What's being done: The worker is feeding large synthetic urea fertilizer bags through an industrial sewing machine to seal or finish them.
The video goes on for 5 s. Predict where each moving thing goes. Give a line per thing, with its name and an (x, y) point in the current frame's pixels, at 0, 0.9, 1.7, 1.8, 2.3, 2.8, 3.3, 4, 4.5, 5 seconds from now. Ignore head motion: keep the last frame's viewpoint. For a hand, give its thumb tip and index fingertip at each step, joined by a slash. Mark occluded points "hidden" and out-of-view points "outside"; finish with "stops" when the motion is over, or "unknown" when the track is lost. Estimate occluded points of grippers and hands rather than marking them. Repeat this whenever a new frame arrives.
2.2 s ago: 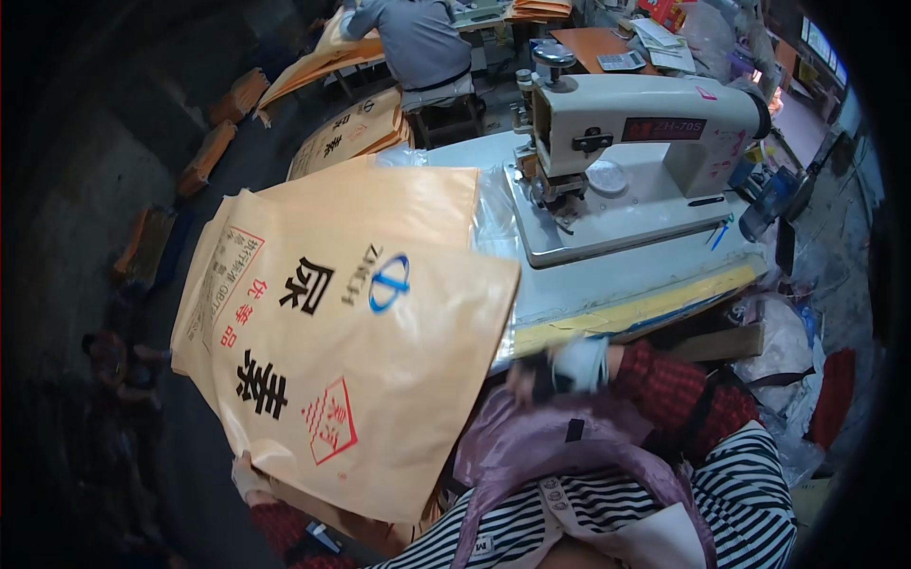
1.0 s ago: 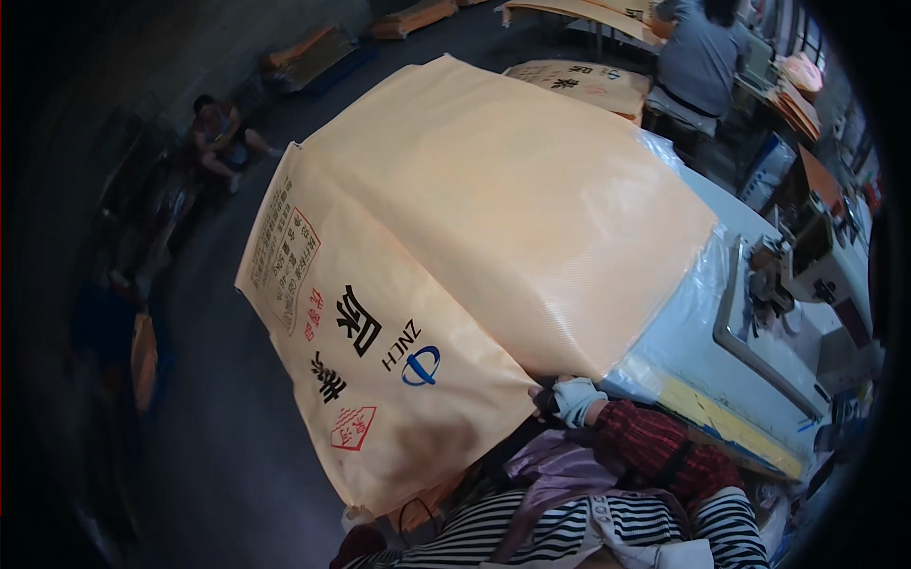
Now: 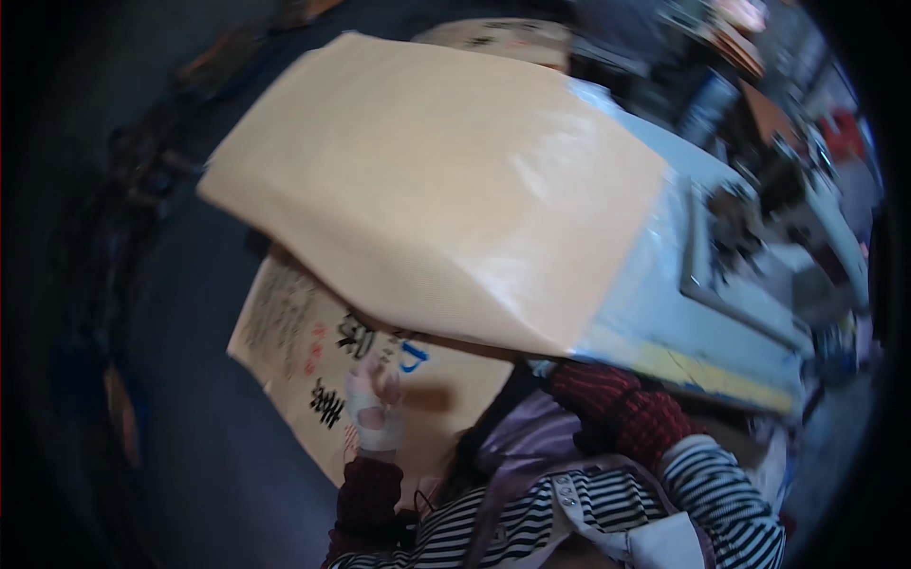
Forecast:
tan urea fertilizer bag: (434, 185) (426, 183) (435, 152) (435, 149) (426, 157) (416, 158) (409, 160) (434, 202) (403, 203) (422, 217)
left hand: (377, 385)/(372, 370) (611, 326)/(600, 308) (557, 202)/(559, 230) (590, 225)/(579, 258) (547, 303)/(522, 303) (445, 256)/(439, 260) (417, 391)/(409, 377) (474, 328)/(464, 325) (293, 373)/(287, 361) (289, 417)/(299, 399)
right hand: (518, 339)/(526, 334) (670, 333)/(658, 325) (633, 342)/(632, 328) (652, 325)/(652, 312) (620, 228)/(616, 226) (675, 233)/(674, 221) (695, 147)/(702, 131) (698, 275)/(700, 268) (632, 331)/(632, 321) (657, 348)/(658, 336)

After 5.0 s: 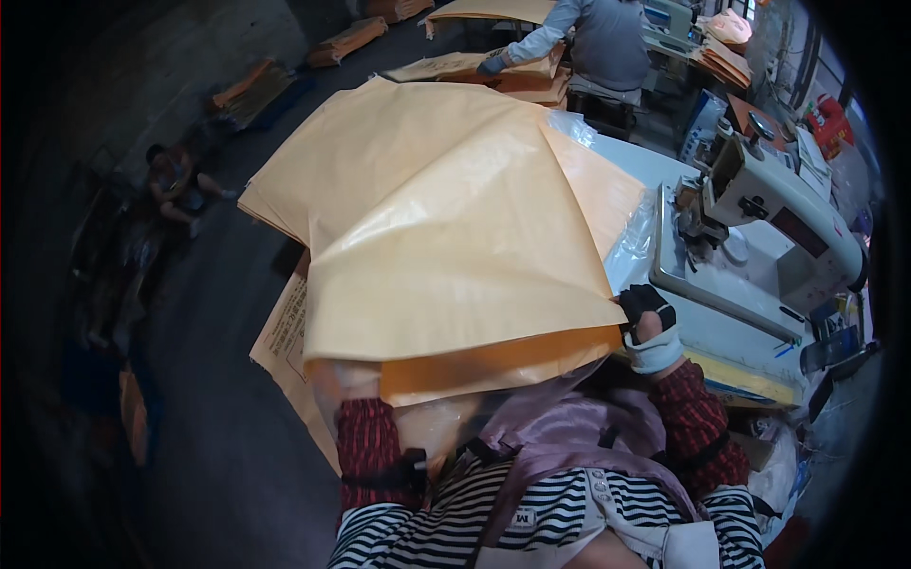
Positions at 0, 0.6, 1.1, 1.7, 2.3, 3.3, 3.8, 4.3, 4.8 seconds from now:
tan urea fertilizer bag: (441, 235) (464, 243) (492, 187) (530, 223) (606, 176) (575, 224) (595, 197) (623, 168) (627, 190)
left hand: (303, 361)/(315, 344) (305, 327)/(309, 329) (588, 103)/(579, 111) (641, 200)/(637, 205) (664, 250)/(653, 243) (623, 395)/(627, 394) (577, 308)/(575, 287) (659, 263)/(662, 248) (660, 347)/(656, 326)
right hand: (614, 317)/(612, 305) (632, 332)/(628, 321) (598, 415)/(597, 400) (665, 412)/(660, 397) (670, 308)/(667, 300) (635, 326)/(653, 297) (650, 321)/(661, 302) (660, 290)/(675, 269) (653, 316)/(663, 301)

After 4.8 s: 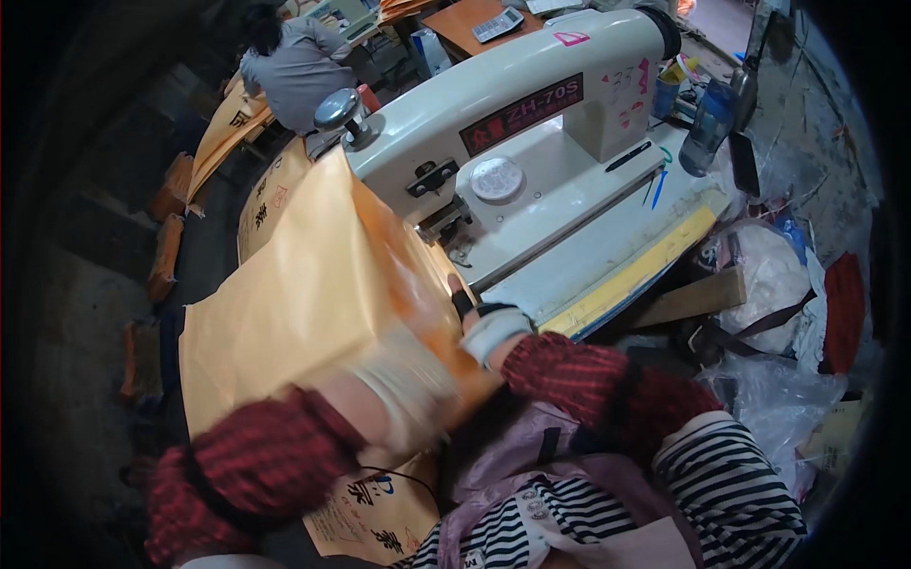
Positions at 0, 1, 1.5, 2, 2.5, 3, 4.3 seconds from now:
tan urea fertilizer bag: (313, 313) (321, 338) (322, 339) (315, 343) (323, 324) (319, 309) (329, 338)
left hand: (450, 420)/(428, 409) (512, 468)/(506, 457) (506, 466)/(516, 444) (508, 480)/(504, 472) (511, 420)/(506, 409) (457, 463)/(446, 460) (472, 412)/(431, 373)
right hand: (467, 338)/(469, 308) (463, 349)/(457, 319) (483, 349)/(477, 333) (484, 374)/(480, 347) (448, 325)/(460, 321) (463, 360)/(472, 342) (445, 338)/(451, 320)

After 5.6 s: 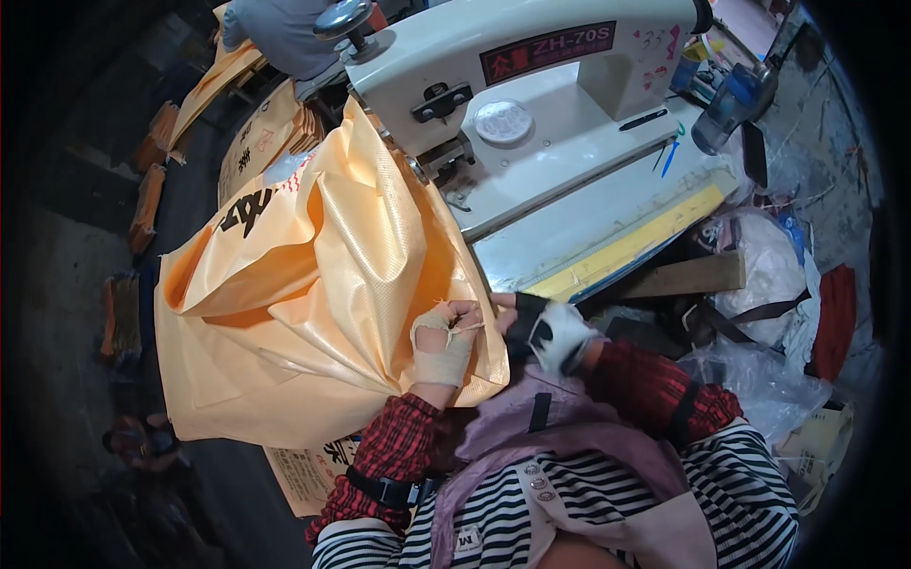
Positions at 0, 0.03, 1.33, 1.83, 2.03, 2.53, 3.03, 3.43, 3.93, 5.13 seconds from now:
tan urea fertilizer bag: (320, 277) (320, 277) (295, 210) (254, 233) (224, 239) (170, 224) (292, 328) (275, 367) (297, 366) (343, 477)
left hand: (476, 315)/(476, 313) (476, 316)/(476, 313) (464, 314)/(453, 308) (481, 311)/(473, 300) (333, 345)/(364, 337) (91, 291)/(86, 277) (247, 458)/(245, 454) (252, 425)/(242, 434) (283, 361)/(261, 358) (452, 550)/(463, 551)
right hand: (516, 345)/(498, 322) (512, 334)/(493, 312) (467, 280)/(472, 273) (421, 261)/(409, 243) (437, 207)/(436, 195) (489, 203)/(480, 202) (481, 434)/(475, 419) (338, 249)/(339, 200) (461, 249)/(447, 246) (384, 412)/(399, 396)

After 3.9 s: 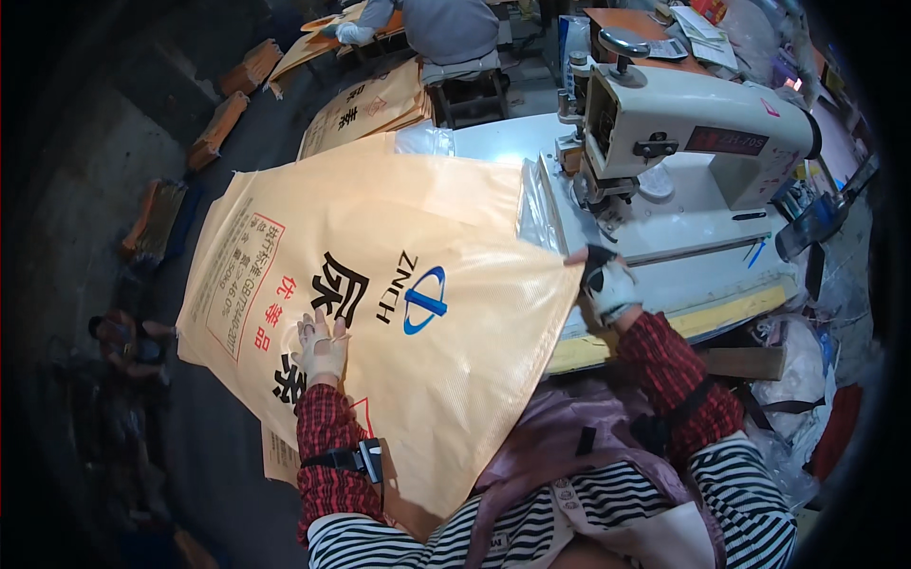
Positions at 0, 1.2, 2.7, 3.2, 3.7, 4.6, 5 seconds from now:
tan urea fertilizer bag: (370, 334) (344, 461) stops
tan urea fertilizer bag: (391, 182) (391, 182) (391, 182) (391, 182) (391, 182) (352, 279) (350, 275)
left hand: (342, 325)/(317, 313) (422, 565)/(431, 568) unknown
right hand: (583, 274)/(571, 268) (433, 409)/(450, 399) (496, 386)/(498, 379) (540, 398)/(542, 386) (551, 394)/(544, 393) (560, 349)/(550, 343) (517, 325)/(522, 321)

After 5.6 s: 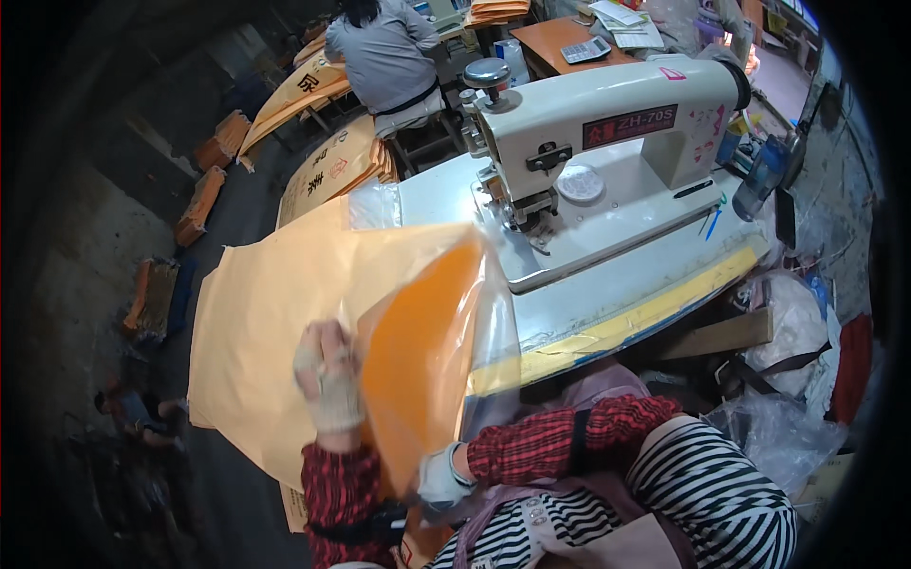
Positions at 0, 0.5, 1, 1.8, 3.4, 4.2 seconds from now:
tan urea fertilizer bag: (320, 320) (320, 340) (318, 339) (322, 358) (322, 385) (332, 388)
left hand: (326, 326)/(338, 344) (277, 418)/(279, 424) (261, 458)/(268, 455) (391, 421)/(378, 413) (244, 532)/(242, 517) (251, 543)/(251, 524)
right hand: (435, 500)/(430, 489) (477, 271)/(483, 252) (443, 307)/(438, 311) (457, 279)/(455, 269) (513, 353)/(509, 351) (533, 364)/(527, 361)

